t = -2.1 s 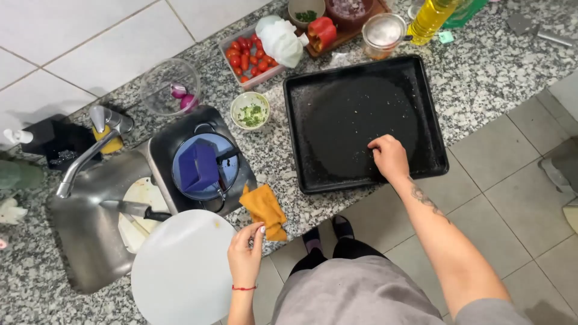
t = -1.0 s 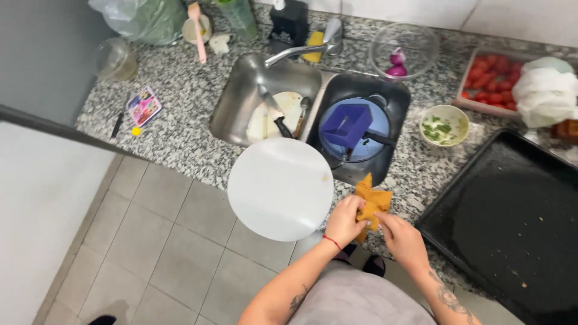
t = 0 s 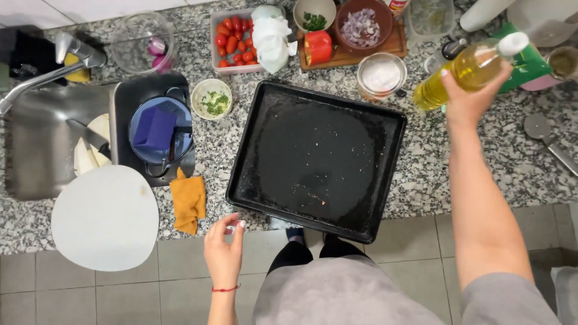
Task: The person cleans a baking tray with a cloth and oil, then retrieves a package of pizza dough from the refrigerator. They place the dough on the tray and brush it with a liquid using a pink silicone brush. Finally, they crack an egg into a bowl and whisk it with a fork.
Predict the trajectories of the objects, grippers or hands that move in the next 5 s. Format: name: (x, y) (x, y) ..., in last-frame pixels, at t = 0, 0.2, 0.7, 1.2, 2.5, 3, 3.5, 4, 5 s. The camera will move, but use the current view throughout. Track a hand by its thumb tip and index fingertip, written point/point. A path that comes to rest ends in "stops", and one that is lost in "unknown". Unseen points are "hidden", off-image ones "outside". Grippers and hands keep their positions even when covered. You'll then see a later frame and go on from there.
orange cloth: (188, 202) (188, 202) (188, 202) (188, 202) (186, 191) (186, 200) stops
bottle of yellow oil: (468, 72) (489, 110) (477, 152) (474, 155) (464, 152) stops
white paper towel: outside outside outside outside outside outside outside outside (83, 139)
left hand: (241, 224)/(239, 217) (314, 213)/(311, 210) (322, 198)/(321, 201) (318, 147)/(319, 147) (194, 206)/(189, 198) (183, 222)/(170, 208) (41, 188)/(27, 178) outside outside
right hand: (448, 71)/(499, 55) (467, 115)/(530, 80) (457, 152)/(518, 145) (453, 152)/(515, 142) (384, 205)/(379, 211) (344, 213)/(340, 194) (221, 191)/(218, 189) (164, 176)/(160, 170) (17, 133)/(22, 129)

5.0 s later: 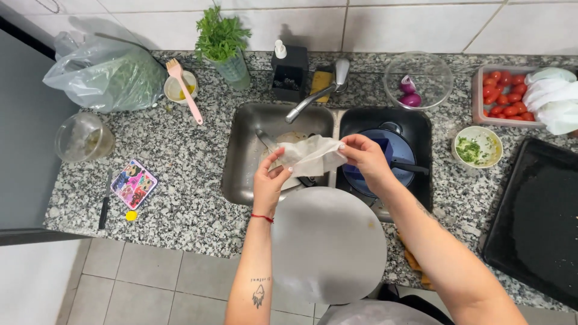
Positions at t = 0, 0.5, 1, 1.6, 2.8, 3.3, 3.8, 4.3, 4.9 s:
black baking tray: (540, 221) (540, 221) (540, 221) (540, 221) (569, 230) (576, 232) outside outside outside
white paper towel: (310, 155) (344, 158) (343, 162) (352, 143) outside outside outside outside outside
left hand: (293, 171)/(281, 149) (334, 152)/(328, 143) (333, 163)/(343, 149) (351, 133)/(349, 122) (516, 253)/(512, 243) (517, 258)/(513, 245) (514, 259)/(510, 246) (508, 263)/(502, 246) (512, 263)/(509, 242)
right hand: (340, 147)/(339, 143) (361, 143)/(356, 137) (419, 166)/(418, 162) (376, 141)/(381, 133) outside outside outside outside outside

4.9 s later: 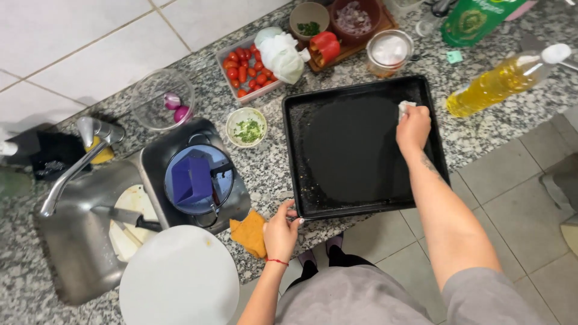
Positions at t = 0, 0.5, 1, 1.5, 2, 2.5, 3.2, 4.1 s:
bottle of yellow oil: (502, 82) (502, 82) (502, 82) (502, 82) (502, 82) (502, 82) (497, 81) (419, 155)
white paper towel: (406, 108) (352, 201) (308, 207) (329, 156) (374, 184) (297, 195) (269, 190) (269, 190)
left hand: (300, 220)/(293, 203) (303, 220)/(295, 204) (304, 222)/(296, 205) (303, 223)/(294, 207) (304, 223)/(296, 207) (291, 202)/(281, 188) (281, 230)/(271, 224) (351, 218)/(341, 215)
right hand: (407, 116)/(406, 110) (368, 199)/(358, 204) (326, 211)/(315, 213) (339, 168)/(331, 163) (387, 196)/(387, 189) (304, 199)/(301, 182) (483, 83)/(517, 56) (410, 181)/(404, 139)

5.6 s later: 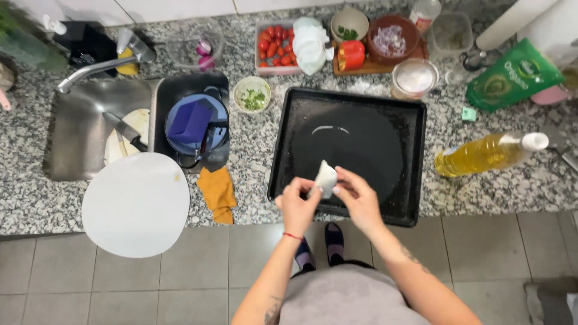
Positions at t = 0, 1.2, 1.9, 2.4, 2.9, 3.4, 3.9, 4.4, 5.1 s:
white paper towel: (325, 179) (375, 141) (357, 107) (332, 111) (384, 130) (360, 200) (308, 104) (312, 176) (290, 165)
left hand: (320, 190)/(314, 187) (277, 198)/(269, 183) (278, 198)/(268, 182) (278, 199)/(267, 183) (278, 201)/(268, 184) (279, 200)/(269, 183) (278, 202)/(270, 183) (276, 198)/(271, 180) (278, 200)/(267, 183)
right hand: (333, 188)/(337, 169) (377, 148)/(373, 146) (355, 109)/(351, 109) (340, 117)/(329, 117) (393, 137)/(380, 132) (377, 202)/(365, 206) (312, 113)/(304, 109) (326, 193)/(307, 181) (305, 171)/(294, 174)

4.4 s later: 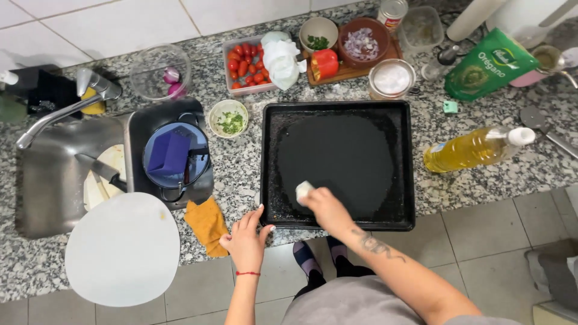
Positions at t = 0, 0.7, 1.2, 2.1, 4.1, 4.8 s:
black baking tray: (338, 165) (340, 168) (336, 170) (336, 170) (171, 240) (40, 254)
orange cloth: (207, 226) (207, 226) (216, 238) (355, 268) (221, 270) (78, 257)
white paper towel: (304, 191) (280, 185) (243, 167) stops
left hand: (270, 224)/(261, 207) (272, 227)/(258, 210) (226, 246)/(214, 248) (354, 271)/(339, 259) outside/(4, 307) outside
right hand: (320, 210)/(300, 200) (295, 193)/(284, 197) (220, 243)/(225, 227) (370, 267)/(362, 260) (217, 285)/(215, 274) (69, 260)/(77, 254)

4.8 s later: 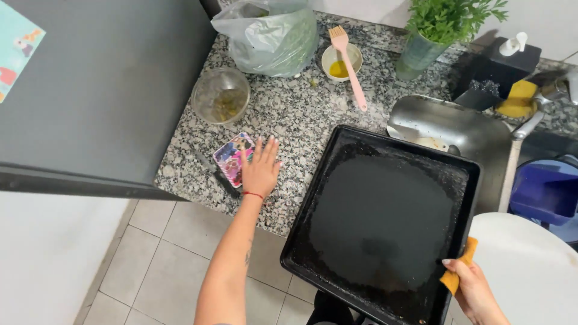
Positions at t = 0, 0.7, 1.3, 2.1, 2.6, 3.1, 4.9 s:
black baking tray: (381, 226) (331, 182) (336, 170) stops
orange cloth: (459, 265) (400, 202) (481, 236) outside outside outside outside
round white plate: (524, 269) (524, 269) (524, 269) (531, 286) outside outside outside
small colorful pink box: (235, 159) (220, 154) (265, 172) (385, 218) hidden hidden hidden
left hand: (282, 161)/(278, 140) (249, 189)/(250, 168) unknown
right hand: (446, 262)/(441, 254) (393, 191)/(394, 203) (476, 224)/(461, 222) outside outside outside outside

